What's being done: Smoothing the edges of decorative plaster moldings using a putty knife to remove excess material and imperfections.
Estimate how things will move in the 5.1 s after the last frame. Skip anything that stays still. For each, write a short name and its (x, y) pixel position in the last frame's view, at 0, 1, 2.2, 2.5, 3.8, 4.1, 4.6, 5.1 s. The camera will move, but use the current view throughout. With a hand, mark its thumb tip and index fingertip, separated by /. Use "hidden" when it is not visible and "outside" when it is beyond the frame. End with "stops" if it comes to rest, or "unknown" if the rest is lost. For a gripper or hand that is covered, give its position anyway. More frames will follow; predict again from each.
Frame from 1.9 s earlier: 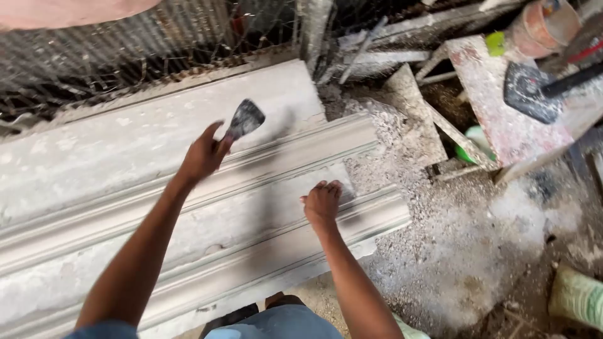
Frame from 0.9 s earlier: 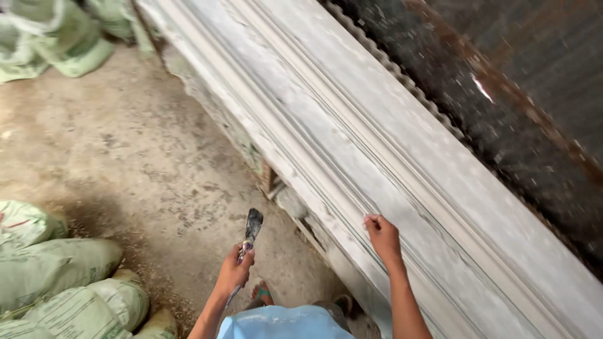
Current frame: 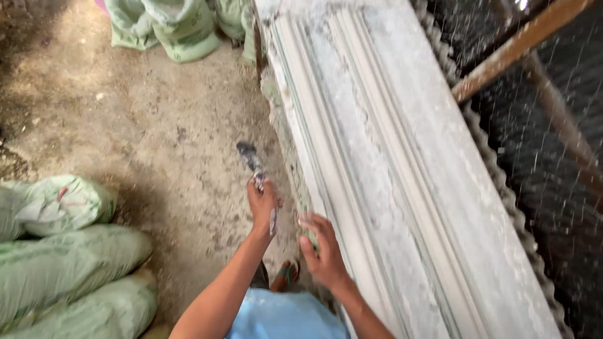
putty knife with purple patterned handle: (258, 177) hidden (287, 82) (279, 62) (266, 21) (258, 51) (262, 14) (274, 50)
left hand: (266, 180)/(266, 178) (267, 127)/(259, 134) (282, 108)/(284, 87) (275, 81)/(277, 69) (265, 32)/(264, 22) (250, 57)/(252, 51) (247, 14)/(254, 12) (259, 41)/(267, 50)
right hand: (304, 238)/(299, 222) (326, 113)/(325, 114) (296, 103)/(300, 87) (295, 103)/(301, 88) (298, 103)/(303, 87) (296, 103)/(301, 86) (294, 97)/(305, 86) (272, 147)/(284, 147)

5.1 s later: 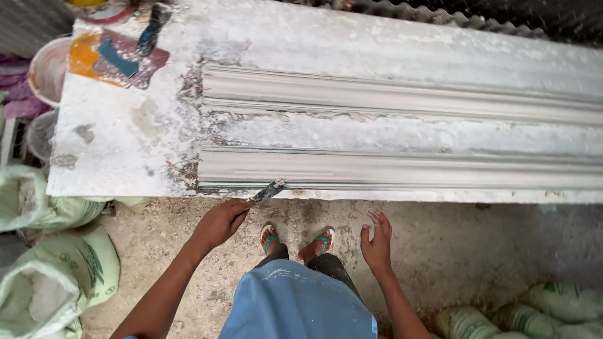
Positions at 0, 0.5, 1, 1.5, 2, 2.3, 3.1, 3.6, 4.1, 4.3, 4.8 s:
putty knife with purple patterned handle: (260, 196) (327, 197) (301, 194) (381, 195) (478, 196) (499, 199) (566, 197) outside outside outside outside
left hand: (245, 212)/(254, 204) (316, 213)/(326, 206) (287, 212)/(295, 205) (372, 208)/(378, 203) (469, 210)/(471, 206) (488, 213)/(492, 209) (556, 209)/(559, 204) outside outside outside outside
right hand: (366, 227)/(368, 215) (358, 232)/(362, 221) (364, 234)/(366, 228) (389, 230)/(387, 225) (468, 230)/(455, 222) (496, 231)/(484, 227) (543, 227)/(529, 221) (584, 221)/(563, 216) outside outside outside

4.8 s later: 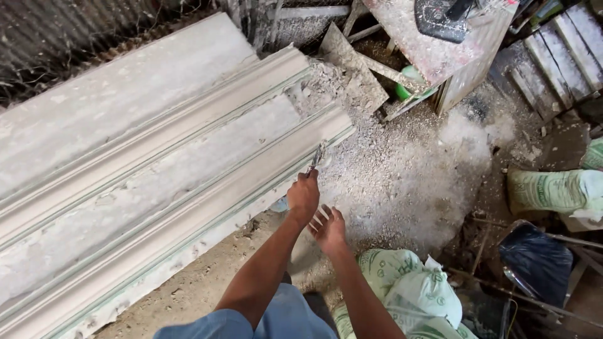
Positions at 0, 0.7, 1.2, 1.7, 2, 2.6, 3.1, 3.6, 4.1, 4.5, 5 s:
putty knife with purple patterned handle: (315, 163) (365, 128) (306, 90) (279, 99) (285, 104) (326, 164) (337, 151) (360, 132) (313, 174) (273, 214) (270, 219)
long white plaster molding: (165, 235) (165, 235) (165, 235) (165, 235) (165, 235) (165, 235) (165, 235) (165, 235) (165, 235) (160, 237) (121, 263)
left hand: (312, 183)/(315, 176) (364, 145)/(366, 139) (298, 104)/(303, 94) (264, 112)/(275, 107) (282, 111)/(282, 110) (320, 188)/(320, 169) (346, 178)/(338, 153) (361, 163)/(357, 141) (322, 195)/(308, 179) (288, 226)/(271, 221) (286, 229)/(266, 224)
right hand: (331, 208)/(322, 205) (368, 149)/(357, 150) (367, 136)/(355, 137) (381, 139)/(369, 141) (373, 140)/(362, 143) (361, 134)/(348, 136) (370, 136)/(357, 137) (371, 140)/(361, 141) (353, 125)/(348, 124) (362, 118)/(351, 117) (360, 115)/(345, 115)

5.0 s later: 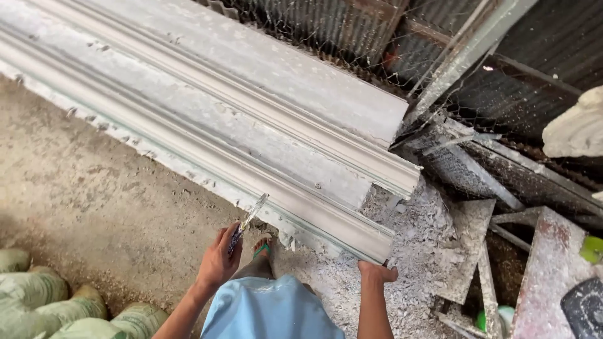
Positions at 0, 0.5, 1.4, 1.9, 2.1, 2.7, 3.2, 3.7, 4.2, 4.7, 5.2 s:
putty knife with purple patterned handle: (244, 224) (186, 250) outside outside outside outside outside outside outside outside outside
long white plaster molding: (174, 137) (144, 151) stops
left hand: (241, 243)/(238, 223) (191, 267)/(181, 251) outside outside outside outside outside outside outside outside outside
right hand: (396, 268)/(388, 253) (318, 267)/(323, 273) (40, 181)/(50, 187) outside outside outside outside outside outside outside outside

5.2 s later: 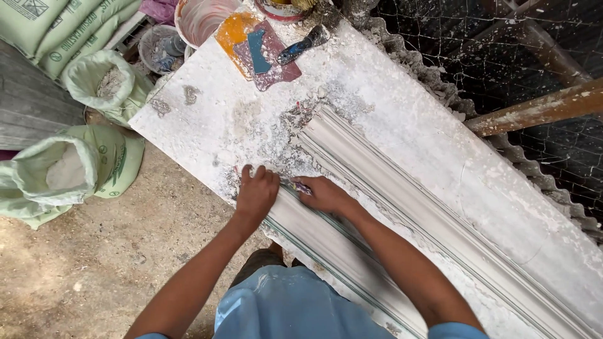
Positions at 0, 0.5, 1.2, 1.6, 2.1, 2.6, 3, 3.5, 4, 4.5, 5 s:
putty knife with purple patterned handle: (291, 185) (284, 169) (335, 210) (336, 220) (376, 249) (396, 269) (431, 294) (448, 309) outside outside outside
left hand: (268, 185)/(272, 182) (277, 172)/(265, 153) (324, 212)/(323, 205) (325, 215)/(331, 210) (369, 245)/(369, 236) (385, 262)/(386, 259) (421, 285)/(421, 282) (440, 305)/(441, 300) outside outside outside
right hand: (300, 198)/(293, 185) (285, 185)/(291, 178) (390, 287)/(401, 284) (420, 329)/outside (424, 329)/outside (422, 330)/outside (428, 332)/outside outside outside outside outside

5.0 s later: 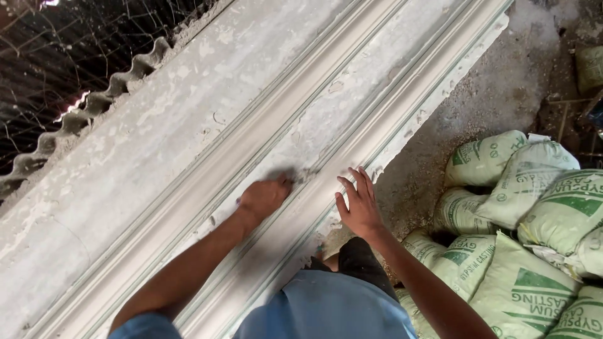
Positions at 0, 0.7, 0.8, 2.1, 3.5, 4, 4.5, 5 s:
putty knife with purple patterned handle: (296, 178) (334, 144) (361, 116) (450, 12) outside outside (485, 5) (438, 203)
left hand: (279, 194)/(281, 191) (317, 160)/(323, 154) (343, 132)/(346, 129) (439, 28)/(436, 29) outside outside (498, 13)/(481, 9) (456, 199)/(436, 203)
right hand: (338, 194)/(338, 179) (375, 148)/(374, 135) (388, 134)/(387, 121) (480, 50)/(480, 39) outside outside outside (450, 114)/(434, 115)

